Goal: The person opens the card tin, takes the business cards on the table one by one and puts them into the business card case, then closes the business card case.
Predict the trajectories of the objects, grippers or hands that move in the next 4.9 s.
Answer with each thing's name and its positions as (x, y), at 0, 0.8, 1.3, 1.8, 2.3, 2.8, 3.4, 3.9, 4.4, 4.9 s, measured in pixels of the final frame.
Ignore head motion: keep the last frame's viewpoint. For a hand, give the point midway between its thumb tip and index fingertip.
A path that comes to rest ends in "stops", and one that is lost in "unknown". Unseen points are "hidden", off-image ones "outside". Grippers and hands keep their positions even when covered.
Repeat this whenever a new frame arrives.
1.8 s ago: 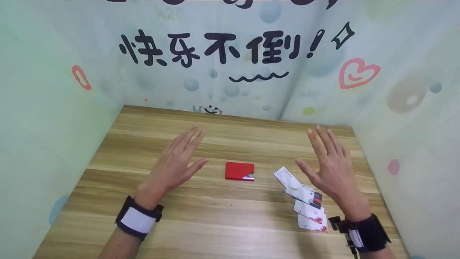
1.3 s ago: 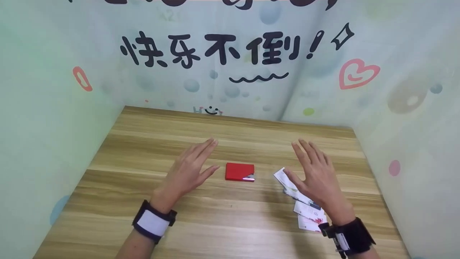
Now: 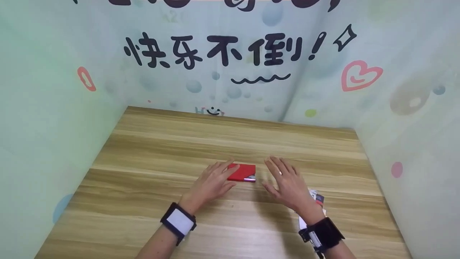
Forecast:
left hand: (236, 170) (239, 173) (240, 172) (238, 170) (238, 169) (238, 168) (238, 153) (233, 147) (233, 151) (234, 156)
right hand: (264, 166) (253, 176) (248, 180) stops

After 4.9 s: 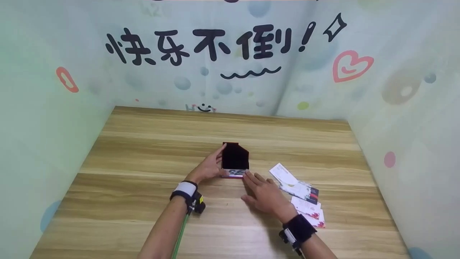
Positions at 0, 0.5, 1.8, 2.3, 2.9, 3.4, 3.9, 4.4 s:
white business card with small text: (283, 176) (283, 176) hidden (279, 174) (281, 174) (281, 174) (280, 174) (275, 169)
right hand: (242, 180) (242, 180) (266, 170) (275, 169) (280, 170) (281, 170) (281, 170) (277, 165)

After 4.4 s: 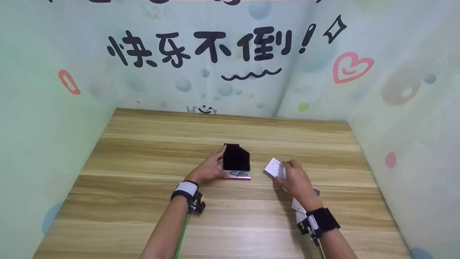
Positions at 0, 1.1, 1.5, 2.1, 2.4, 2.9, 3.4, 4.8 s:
white business card with small text: (276, 170) (250, 161) (243, 159) (234, 160) (232, 160) (233, 161) (232, 163) (233, 168)
right hand: (278, 166) (252, 156) (244, 154) (235, 155) (233, 156) (234, 156) (231, 159) (229, 169)

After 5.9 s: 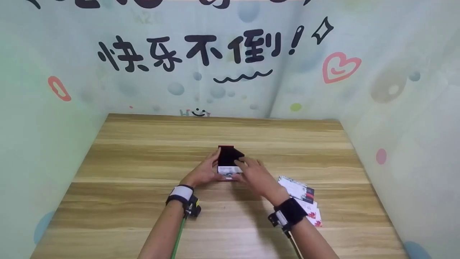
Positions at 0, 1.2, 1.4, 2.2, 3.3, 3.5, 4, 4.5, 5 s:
white business card with patterned border: (293, 187) (293, 187) (288, 185) (289, 186) (288, 186) (288, 185) (285, 180) (277, 170) (268, 163)
right hand: (233, 163) (282, 177) (286, 179) (291, 184) (291, 183) (291, 182) (287, 177) (280, 166) (271, 159)

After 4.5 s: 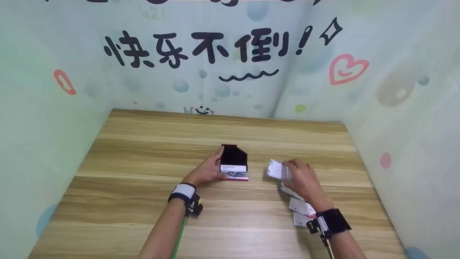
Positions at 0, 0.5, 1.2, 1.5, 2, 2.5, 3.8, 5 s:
white business card with patterned border: (280, 171) (272, 164) (255, 158) (250, 158) (242, 159) (235, 161) (232, 163) (232, 170)
right hand: (283, 166) (275, 160) (258, 157) (251, 158) (243, 158) (237, 160) (235, 162) (237, 170)

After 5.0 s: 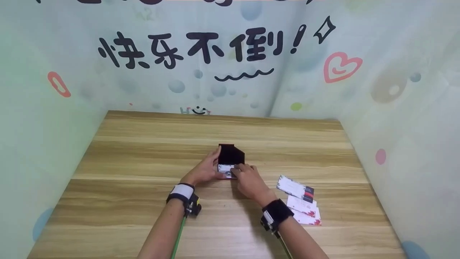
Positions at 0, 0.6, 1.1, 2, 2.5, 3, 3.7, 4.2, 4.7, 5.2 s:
white business card with patterned border: (291, 186) (291, 186) (291, 186) (291, 186) (289, 186) (289, 186) (289, 185) (288, 186) (289, 183) (282, 175)
right hand: (234, 169) (239, 170) (254, 158) (282, 173) (288, 181) (291, 182) (292, 180) (291, 182) (292, 178) (286, 170)

